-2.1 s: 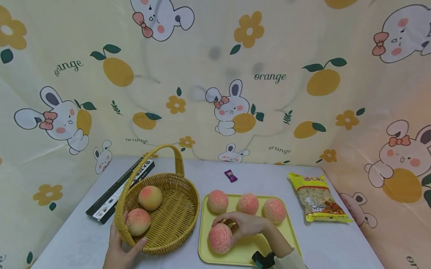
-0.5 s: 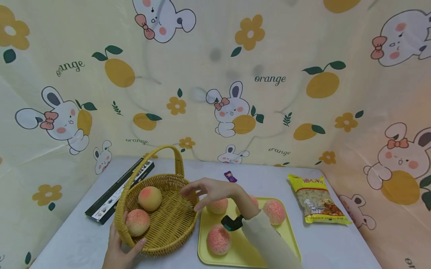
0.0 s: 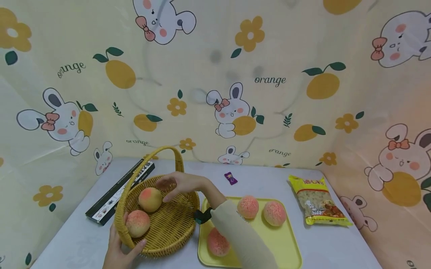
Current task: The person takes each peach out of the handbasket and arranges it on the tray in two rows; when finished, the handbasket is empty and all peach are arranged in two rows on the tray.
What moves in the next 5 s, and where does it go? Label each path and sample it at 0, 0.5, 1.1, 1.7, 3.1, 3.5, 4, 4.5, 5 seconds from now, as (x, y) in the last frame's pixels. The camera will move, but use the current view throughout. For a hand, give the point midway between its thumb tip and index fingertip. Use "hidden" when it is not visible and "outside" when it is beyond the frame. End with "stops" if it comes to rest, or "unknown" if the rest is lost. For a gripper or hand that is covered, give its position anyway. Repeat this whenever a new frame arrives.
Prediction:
yellow peach with a red spot: (150, 200) (150, 199) (150, 200) (150, 201) (154, 191) (174, 187) (210, 196) (244, 220) (251, 237)
right hand: (163, 192) (151, 189) (148, 191) (150, 196) (153, 187) (173, 184) (211, 192) (245, 217) (252, 232)

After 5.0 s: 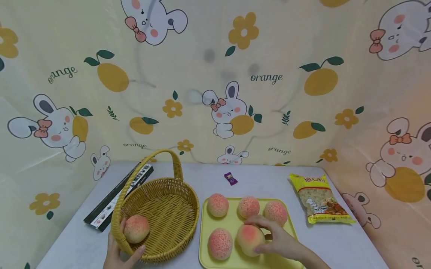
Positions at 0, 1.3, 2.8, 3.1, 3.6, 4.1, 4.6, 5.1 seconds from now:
right hand: (252, 234) (254, 238) (228, 207) (203, 202) (167, 206) (146, 210) (138, 214) (138, 222)

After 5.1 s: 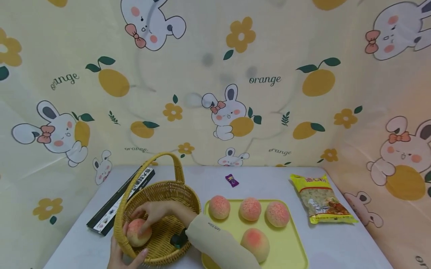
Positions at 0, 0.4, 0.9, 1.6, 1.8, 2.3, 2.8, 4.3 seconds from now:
pink speckled peach: (139, 232) (139, 232) (139, 229) (152, 207) (163, 202) (189, 193) (222, 192) (285, 245)
right hand: (140, 225) (141, 227) (140, 227) (155, 204) (164, 197) (192, 191) (225, 189) (289, 239)

